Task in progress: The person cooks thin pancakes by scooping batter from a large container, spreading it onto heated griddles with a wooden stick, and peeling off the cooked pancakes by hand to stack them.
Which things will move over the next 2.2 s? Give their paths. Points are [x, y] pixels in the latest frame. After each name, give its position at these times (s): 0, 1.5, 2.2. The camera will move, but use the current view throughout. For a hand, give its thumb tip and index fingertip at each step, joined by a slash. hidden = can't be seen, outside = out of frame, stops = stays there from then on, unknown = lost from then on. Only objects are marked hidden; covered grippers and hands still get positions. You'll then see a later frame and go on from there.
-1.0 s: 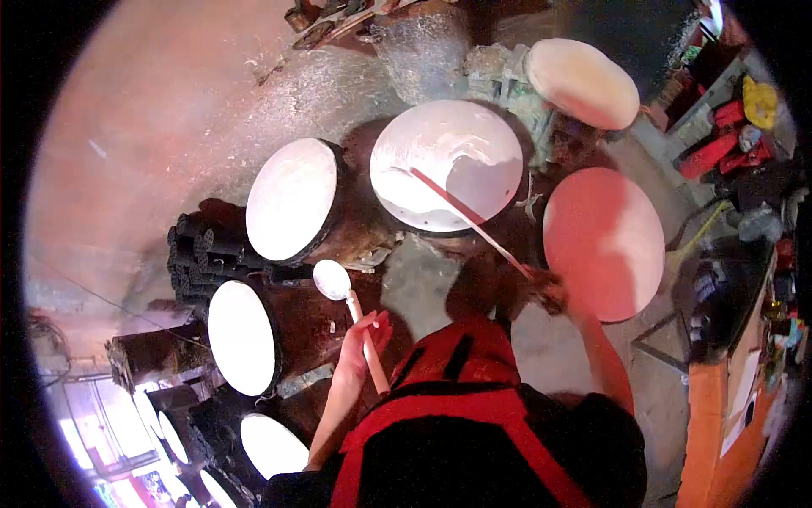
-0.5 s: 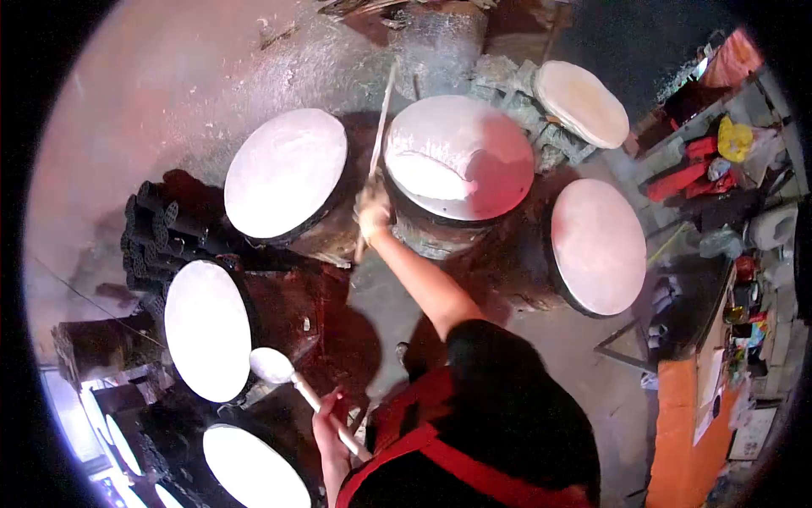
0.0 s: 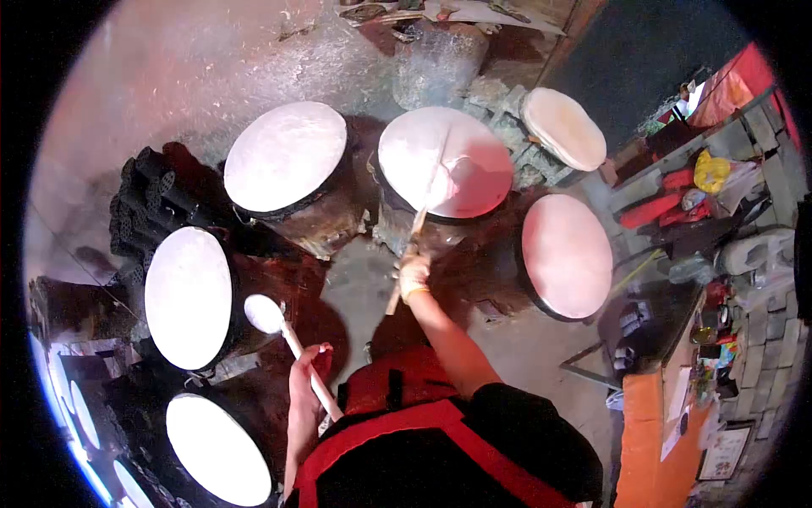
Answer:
long wooden spreading stick: [421, 218] [497, 205] [507, 183]
batter ladle with wooden handle: [292, 340] [417, 272] [427, 267]
left hand: [316, 351]/[321, 350] [442, 283]/[437, 286] [435, 285]/[434, 290]
right hand: [411, 245]/[414, 238] [500, 219]/[500, 208] [507, 211]/[505, 204]

